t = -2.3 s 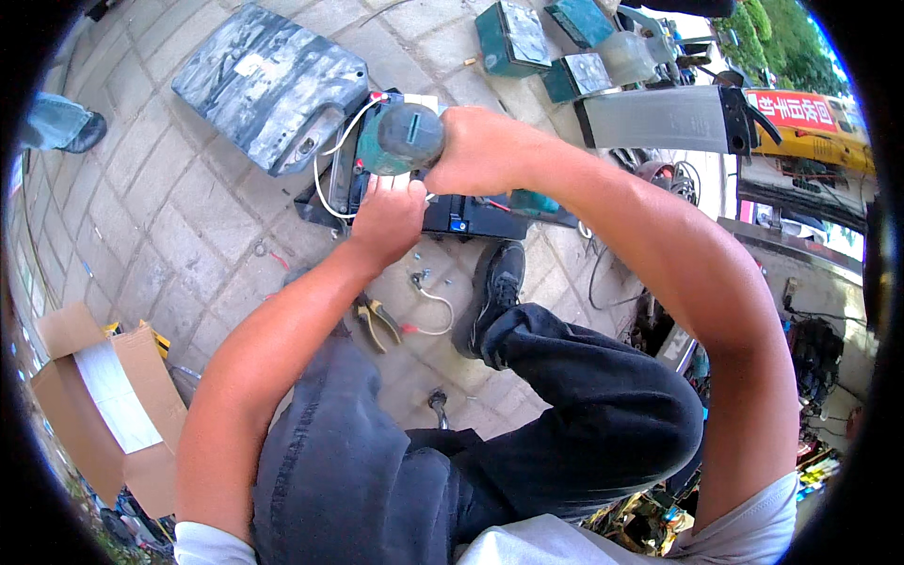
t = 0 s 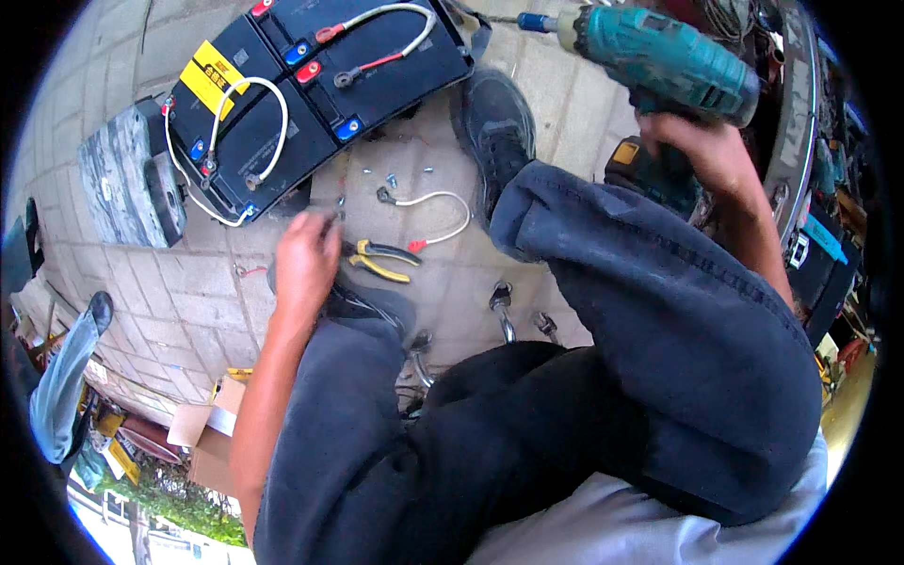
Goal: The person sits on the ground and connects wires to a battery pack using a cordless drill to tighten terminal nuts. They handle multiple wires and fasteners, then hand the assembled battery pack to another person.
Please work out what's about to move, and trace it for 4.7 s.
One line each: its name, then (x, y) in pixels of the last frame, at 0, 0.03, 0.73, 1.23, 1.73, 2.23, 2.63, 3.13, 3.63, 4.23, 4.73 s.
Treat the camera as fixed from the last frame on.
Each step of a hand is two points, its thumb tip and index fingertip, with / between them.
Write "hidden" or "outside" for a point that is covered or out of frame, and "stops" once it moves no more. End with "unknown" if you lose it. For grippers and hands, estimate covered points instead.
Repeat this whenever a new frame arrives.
teal cordless drill: (657, 64) (652, 58) (625, 120) (510, 217) (508, 205) (456, 161) (327, 211) (307, 237) (331, 269) (383, 248) (432, 230)
white jumper cable with dark ring lug: (266, 85) (266, 85) (266, 85) (266, 85) (266, 85) (266, 85) (266, 85) (245, 75) (235, 78) (231, 75) (244, 75)
small silver terminal screw: (340, 203) (334, 207) (354, 204) (280, 213) (299, 212) (290, 214) (272, 166) (287, 163) (301, 161) (335, 152) (345, 150)
left hand: (334, 232)/(332, 222) (337, 223)/(334, 213) (350, 210)/(350, 195) (250, 231)/(265, 204) (255, 225)/(282, 218) (261, 235)/(274, 218) (264, 220)/(244, 177) (271, 185)/(259, 163) (278, 190)/(270, 172) (295, 180)/(298, 164) (342, 179)/(336, 147)
right hand: (650, 123)/(648, 113) (649, 123)/(645, 108) (630, 193)/(608, 138) (521, 260)/(468, 202) (521, 274)/(481, 203) (488, 241)/(441, 199) (367, 264)/(336, 191) (352, 245)/(329, 191) (389, 277)/(352, 207) (443, 258)/(387, 188) (498, 253)/(450, 175)

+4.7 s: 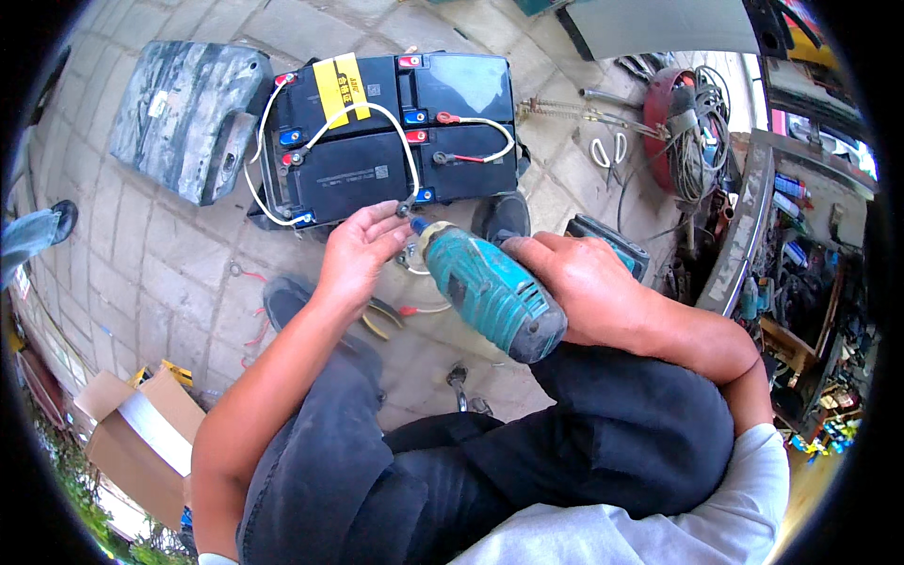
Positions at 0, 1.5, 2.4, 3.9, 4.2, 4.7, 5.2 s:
teal cordless drill: (490, 290) (507, 260) (503, 234) (546, 255) (541, 272) (575, 285) (569, 279)
white jumper cable with dark ring lug: (381, 110) (370, 100) (363, 105) (371, 113) stops
small silver terminal screw: (403, 210) hidden hidden (429, 195) stops
small silver terminal screw: hidden hidden hidden hidden (385, 229) (375, 203) (376, 213)
left hand: (403, 232)/(397, 204) (410, 202)/(416, 187) (411, 201)/(413, 193) (391, 254)/(394, 247) (388, 251)/(390, 242) (359, 200)/(371, 188) (363, 209)/(370, 202)
right hand: (528, 314)/(518, 257) (533, 286)/(540, 249) (530, 266)/(541, 239) (566, 295)/(559, 259) (559, 311)/(547, 274) (568, 313)/(547, 261) (562, 314)/(540, 266)

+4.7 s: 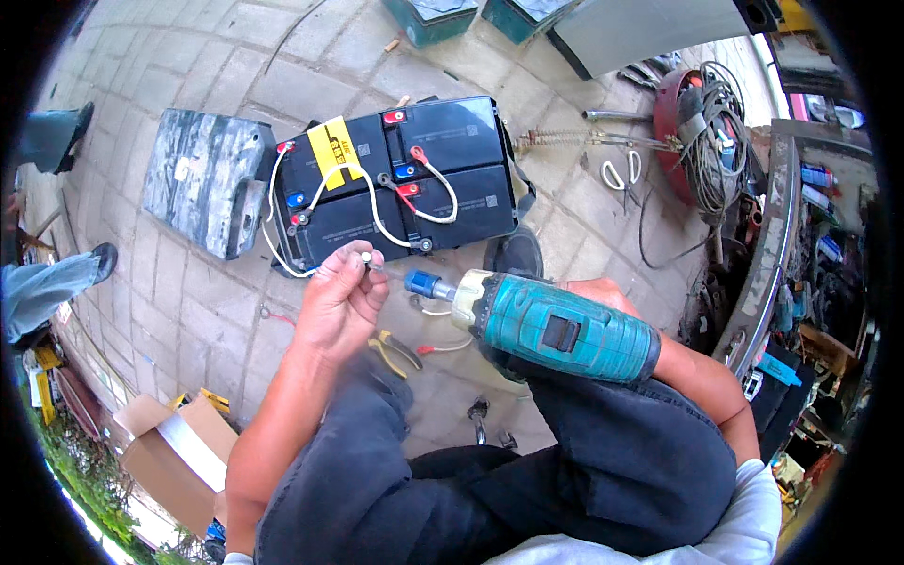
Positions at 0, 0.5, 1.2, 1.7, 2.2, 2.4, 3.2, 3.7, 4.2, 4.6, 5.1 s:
teal cordless drill: (558, 328) (551, 322) (579, 318) (595, 279) (570, 267) (566, 265) (471, 161) (444, 78) (418, 56) stops
white jumper cable with red sleeves: (455, 206) (455, 206) (455, 206) (448, 215) (447, 222) (431, 226) (383, 125) (354, 112) (342, 124) (338, 134) (337, 140)
small silver terminal screw: (367, 258) (363, 268) (372, 230) (437, 169) (439, 172) (435, 176) (393, 117) hidden hidden hidden hidden
left hand: (351, 257)/(364, 245) (351, 267)/(359, 259) (356, 225)/(379, 215) (428, 165)/(404, 156) (434, 180)/(424, 169) (432, 189)/(423, 172) (385, 139)/(392, 119) (385, 128)/(390, 118) (380, 138)/(387, 126) (384, 142)/(389, 134) (384, 142)/(388, 137)
right hand: (551, 356)/(528, 305) (545, 357)/(520, 310) (557, 333)/(542, 287) (570, 303)/(570, 267) (558, 296)/(553, 262) (554, 298)/(547, 263) (491, 202)/(495, 172) (477, 130)/(486, 119) (460, 108)/(480, 105) (458, 115)/(479, 115) (452, 118)/(468, 118)

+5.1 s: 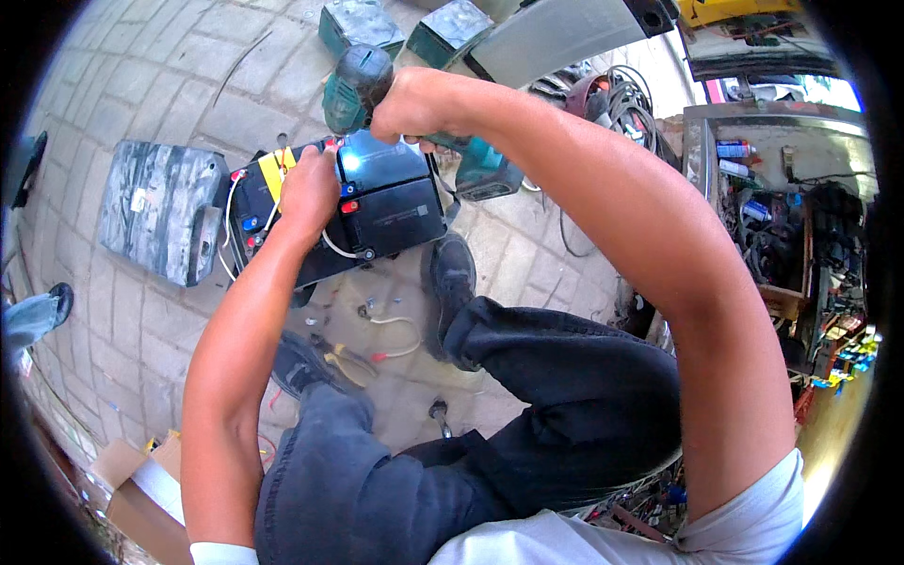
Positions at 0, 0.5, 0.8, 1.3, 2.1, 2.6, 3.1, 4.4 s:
teal cordless drill: (360, 90) (361, 89) (462, 162) (456, 241) (468, 283) (450, 216) (383, 130) (300, 184)
white jumper cable with red sleeves: (284, 167) (306, 173) (309, 195) (309, 195) (309, 195) (309, 195) (311, 197) (244, 223)
small silver terminal screw: hidden hidden hidden hidden (293, 271) (293, 215) (293, 138) (243, 226)
left hand: (323, 167)/(326, 163) (345, 196)/(343, 172) (375, 320)/(370, 312) (373, 311)/(374, 303) (282, 276)/(289, 260) (289, 222)/(288, 208) (272, 161)/(292, 133) (256, 224)/(242, 221)
right hand: (387, 138)/(400, 138) (402, 129)/(415, 123) (480, 215)/(440, 174) (472, 282)/(459, 261) (467, 323)/(443, 299) (448, 273)/(439, 266) (374, 175)/(378, 179) (332, 216)/(327, 201)

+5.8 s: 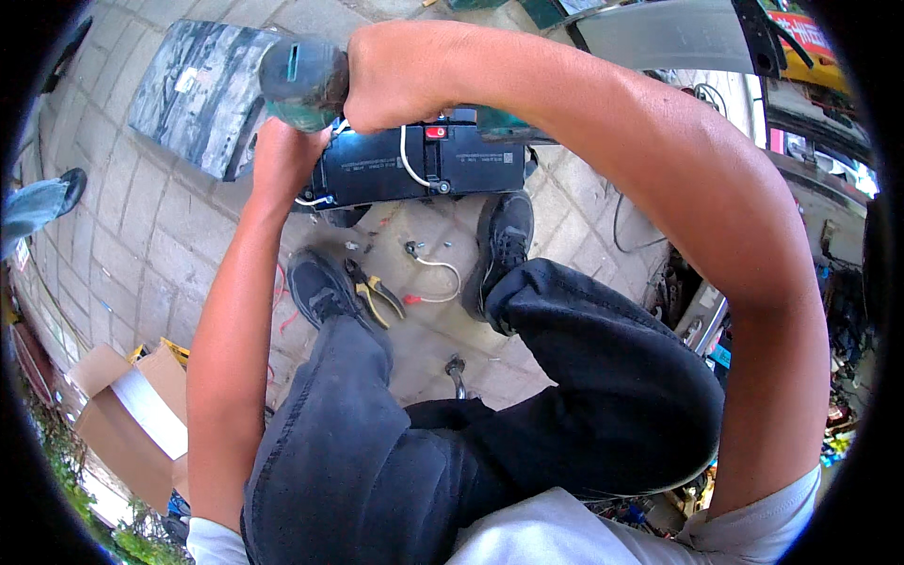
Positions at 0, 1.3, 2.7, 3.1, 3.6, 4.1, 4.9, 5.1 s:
teal cordless drill: (304, 82) (293, 83) (558, 202) (544, 194) (515, 156) (541, 90) (549, 89) (581, 126)
white jumper cable with red sleeves: hidden hidden (385, 123) (366, 83) (347, 69) (378, 79) (383, 72) (376, 72)
left hand: (324, 122)/(316, 109) (324, 124)/(313, 112) (360, 123)/(353, 101) (347, 81)/(336, 76) (334, 73)/(331, 65) (379, 86)/(377, 74) (381, 64)/(386, 35) (371, 64)/(372, 33)
right hand: (376, 112)/(393, 115) (359, 133)/(376, 134) (563, 244)/(550, 217) (550, 238)/(536, 212) (529, 205)/(510, 166) (535, 135)/(526, 114) (538, 138)/(538, 131) (564, 173)/(563, 158)

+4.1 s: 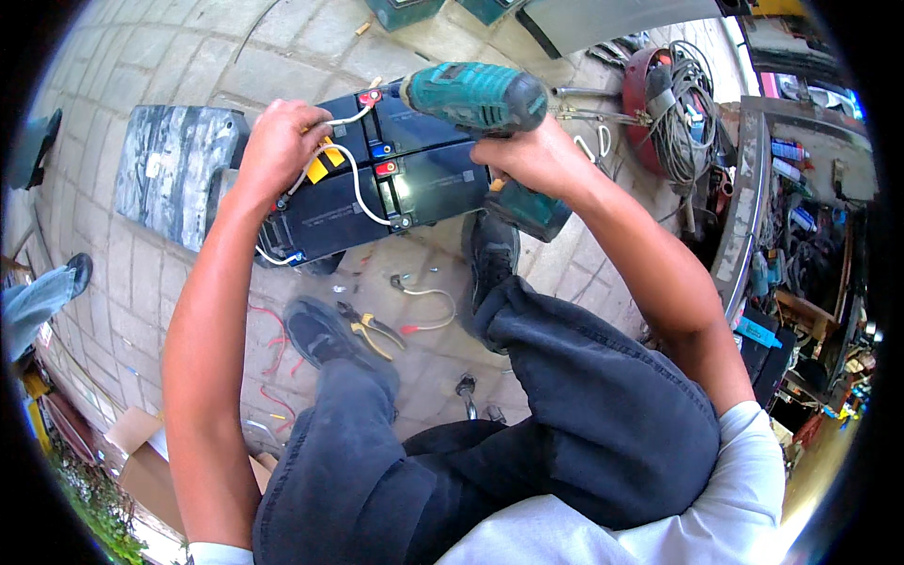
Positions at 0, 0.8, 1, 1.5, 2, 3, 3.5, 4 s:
teal cordless drill: (476, 102) (483, 99) (525, 132) (565, 229) (542, 254) (524, 295) (524, 298) (486, 323)
small silver terminal screw: hidden hidden hidden hidden hidden (386, 262) (391, 275) (395, 297)
left hand: (325, 133)/(322, 121) (324, 109)/(322, 78) (314, 112)/(308, 80) (395, 286)/(393, 271) (390, 281)/(396, 275) (372, 257)/(384, 258) (377, 270)/(392, 270) (389, 319)/(400, 297)
right hand: (478, 153)/(467, 131) (481, 156)/(482, 148) (514, 190)/(513, 173) (565, 274)/(554, 243) (552, 296)/(549, 275) (532, 318)/(514, 286) (535, 322)/(515, 291) (515, 318)/(501, 293)

